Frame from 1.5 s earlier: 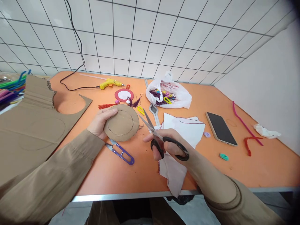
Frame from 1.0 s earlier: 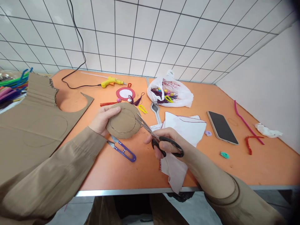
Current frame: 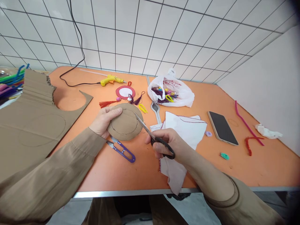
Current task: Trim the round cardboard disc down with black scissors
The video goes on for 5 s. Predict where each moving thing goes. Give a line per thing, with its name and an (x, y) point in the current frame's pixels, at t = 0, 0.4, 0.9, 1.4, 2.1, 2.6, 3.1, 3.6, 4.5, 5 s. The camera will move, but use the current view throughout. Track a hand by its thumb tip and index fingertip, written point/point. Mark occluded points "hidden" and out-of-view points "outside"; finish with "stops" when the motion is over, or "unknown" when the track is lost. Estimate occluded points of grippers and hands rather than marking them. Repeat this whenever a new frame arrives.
left hand: (126, 107)/(128, 111) (125, 108)/(127, 112) (124, 108)/(126, 112) (119, 105)/(123, 108) (122, 106)/(125, 109) (125, 107)/(127, 110) (125, 109)/(128, 111) (125, 109)/(128, 112) (121, 106)/(126, 108) (125, 108)/(127, 112)
right hand: (148, 146)/(148, 145) (147, 146)/(151, 149) (146, 144)/(151, 147) (164, 154)/(148, 150) (155, 150)/(147, 147) (149, 148)/(144, 144) (148, 149)/(146, 145) (147, 149)/(152, 149) (156, 150)/(148, 147) (150, 149)/(146, 145)

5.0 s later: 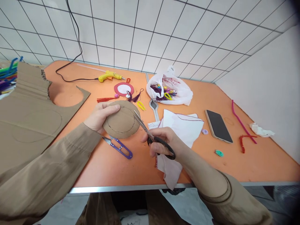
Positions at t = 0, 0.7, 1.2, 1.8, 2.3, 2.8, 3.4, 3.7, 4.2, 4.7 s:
round cardboard disc: (121, 119) (122, 120) (122, 120) (117, 115) (121, 121) (130, 129) (131, 120) (136, 130) (139, 133) (140, 138)
black-handled scissors: (151, 136) (151, 136) (151, 136) (154, 136) (154, 123) (155, 121) (153, 126) (156, 148) (155, 158) (155, 163)
left hand: (123, 105)/(125, 109) (124, 106)/(126, 110) (124, 106)/(126, 110) (117, 101)/(123, 103) (121, 105)/(126, 109) (127, 107)/(139, 116) (128, 118)/(134, 110) (131, 127)/(139, 120) (132, 130)/(140, 127) (133, 133)/(141, 130)
right hand: (147, 146)/(144, 142) (143, 148)/(146, 144) (144, 146)/(150, 148) (162, 150)/(145, 147) (145, 132)/(141, 120) (147, 132)/(148, 128) (143, 141)/(145, 131) (150, 162)/(136, 148) (144, 186)/(139, 163) (142, 183)/(135, 161)

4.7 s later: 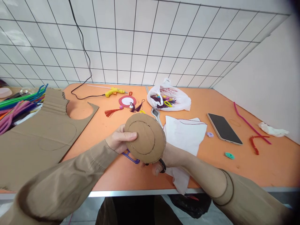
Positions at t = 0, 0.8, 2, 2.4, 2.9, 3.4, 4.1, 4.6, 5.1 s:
round cardboard disc: (145, 138) (126, 115) (126, 116) (126, 115) (128, 117) (128, 118) (129, 118) (128, 119) (126, 117)
black-handled scissors: (160, 162) (153, 133) stops
left hand: (139, 134)/(145, 133) (127, 114)/(126, 109) (127, 115)/(127, 110) (127, 114)/(126, 109) (129, 116)/(128, 112) (131, 117)/(129, 111) (131, 117)/(129, 113) (130, 117)/(128, 112) (127, 115)/(127, 110)
right hand: (150, 180)/(143, 162) (151, 142)/(142, 135) (152, 140)/(144, 140) (153, 140)/(145, 140) (155, 139)/(147, 140) (152, 139)/(145, 139) (154, 138)/(148, 140) (150, 139)/(149, 141) (157, 139)/(150, 143)

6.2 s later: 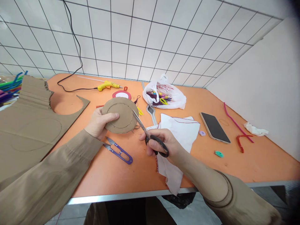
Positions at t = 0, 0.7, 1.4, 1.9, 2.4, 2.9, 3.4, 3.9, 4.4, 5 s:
right hand: (145, 141)/(141, 141) (145, 142)/(143, 142) (150, 140)/(143, 142) (148, 141)/(142, 140) (146, 142)/(144, 141) (147, 143)/(145, 141) (145, 143)/(143, 142) (154, 141)/(144, 142) (147, 142)/(143, 142) (144, 145)/(146, 142)

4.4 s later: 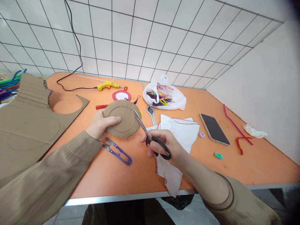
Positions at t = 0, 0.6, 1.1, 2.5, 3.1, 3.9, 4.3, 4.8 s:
round cardboard disc: (122, 119) (122, 119) (121, 118) (120, 120) (120, 118) (119, 115) stops
left hand: (124, 117)/(124, 111) (124, 118)/(124, 112) (122, 117)/(123, 112) (121, 118)/(122, 112) (121, 116)/(121, 110) (120, 114)/(121, 108) stops
right hand: (147, 143)/(142, 142) (144, 146)/(146, 143) (147, 145)/(144, 143) (143, 148)/(145, 144) (151, 143)/(143, 142) (150, 143)/(143, 143) (149, 144)/(144, 143) (151, 142)/(145, 143)

